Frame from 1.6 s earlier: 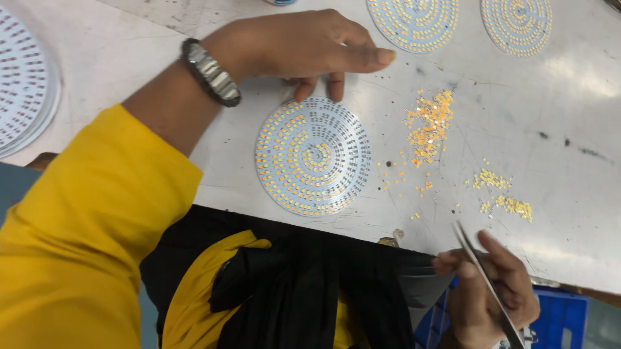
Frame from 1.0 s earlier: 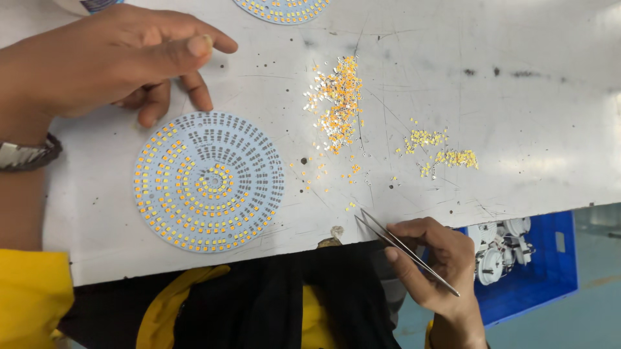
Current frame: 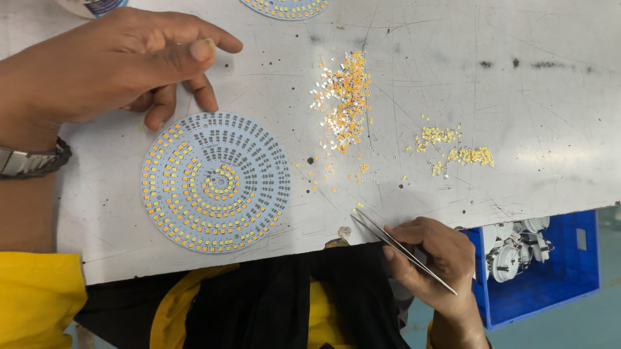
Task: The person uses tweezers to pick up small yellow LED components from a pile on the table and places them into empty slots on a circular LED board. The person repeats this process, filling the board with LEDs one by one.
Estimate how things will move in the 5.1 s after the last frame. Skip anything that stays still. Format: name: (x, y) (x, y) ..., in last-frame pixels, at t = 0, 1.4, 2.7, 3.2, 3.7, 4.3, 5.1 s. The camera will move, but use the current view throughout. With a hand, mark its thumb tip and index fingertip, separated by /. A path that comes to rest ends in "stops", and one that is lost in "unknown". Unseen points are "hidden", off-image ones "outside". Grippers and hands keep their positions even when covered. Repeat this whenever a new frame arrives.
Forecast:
metal tweezers: (406, 252) (315, 247) (398, 244) (349, 261) (317, 259) (402, 243) (313, 233)
small yellow LED chip: (360, 205) (258, 205) hidden hidden hidden hidden hidden
small yellow LED chip: (354, 210) (354, 210) (352, 203) (296, 218) (261, 217) hidden hidden
small yellow LED chip: hidden hidden hidden hidden hidden (358, 197) (267, 188)
left hand: (209, 50)/(228, 50) (252, 41)/(256, 43) (219, 41)/(232, 45) (234, 41)/(249, 39) (244, 36)/(250, 40) (217, 39)/(233, 42) (240, 37)/(251, 40)
right hand: (384, 245)/(396, 234) (297, 232)/(307, 228) (380, 232)/(392, 228) (333, 244)/(343, 241) (300, 244)/(310, 240) (385, 227)/(396, 229) (295, 221)/(306, 218)

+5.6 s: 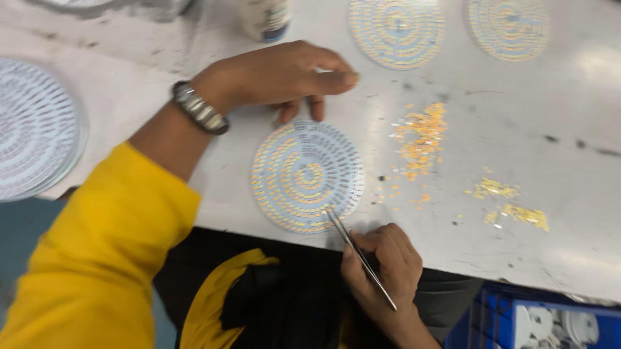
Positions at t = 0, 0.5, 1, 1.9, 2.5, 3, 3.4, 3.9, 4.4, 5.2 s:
metal tweezers: (362, 259) (477, 257) (461, 253) (452, 261) (357, 268) (351, 263) (344, 262) (518, 285) (504, 261) (569, 259)
small yellow LED chip: hidden hidden (440, 203) (424, 207) (323, 215) (319, 209) (315, 208) hidden hidden hidden
left hand: (354, 83)/(350, 81) (316, 87)/(322, 86) (293, 93)/(305, 92) (304, 128)/(317, 118) (367, 117)/(364, 112) (382, 118)/(370, 120) (381, 117)/(371, 115) (363, 120)/(359, 112) (372, 130)/(359, 118) (392, 136)/(369, 122)
right hand: (349, 245)/(360, 245) (471, 242)/(471, 241) (451, 237)/(457, 237) (438, 249)/(450, 243) (344, 253)/(354, 247) (336, 245)/(346, 243) (331, 244)/(342, 243) (512, 277)/(502, 271) (517, 271)/(502, 252) (589, 271)/(562, 242)

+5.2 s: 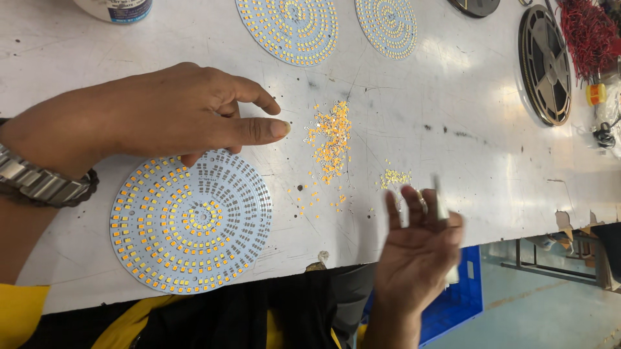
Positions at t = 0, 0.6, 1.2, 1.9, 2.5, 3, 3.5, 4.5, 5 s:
metal tweezers: (443, 225) (383, 195) (390, 182) (375, 174) (379, 175) (383, 166) (378, 191) (385, 207) (388, 211)
right hand: (457, 232)/(437, 212) (360, 200)/(361, 192) (372, 188)/(380, 188) (361, 179)/(368, 180) (361, 177)/(372, 181) (377, 171)/(380, 172) (373, 190)/(375, 196) (370, 200)/(382, 210) (361, 209)/(383, 216)

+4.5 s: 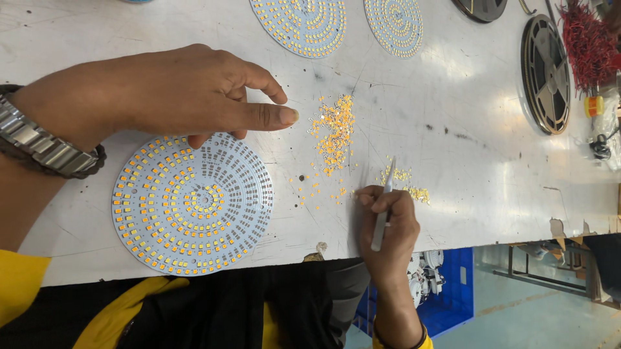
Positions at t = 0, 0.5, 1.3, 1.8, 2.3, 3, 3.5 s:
metal tweezers: (383, 205) (386, 208) (390, 204) (406, 205) (390, 197) (393, 199) (375, 195)
right hand: (368, 197)/(380, 207) (359, 205)/(381, 212) (381, 207)/(387, 209) (391, 205)/(401, 207) (374, 198)/(383, 204) (379, 201)/(389, 208) (353, 195)/(369, 203)

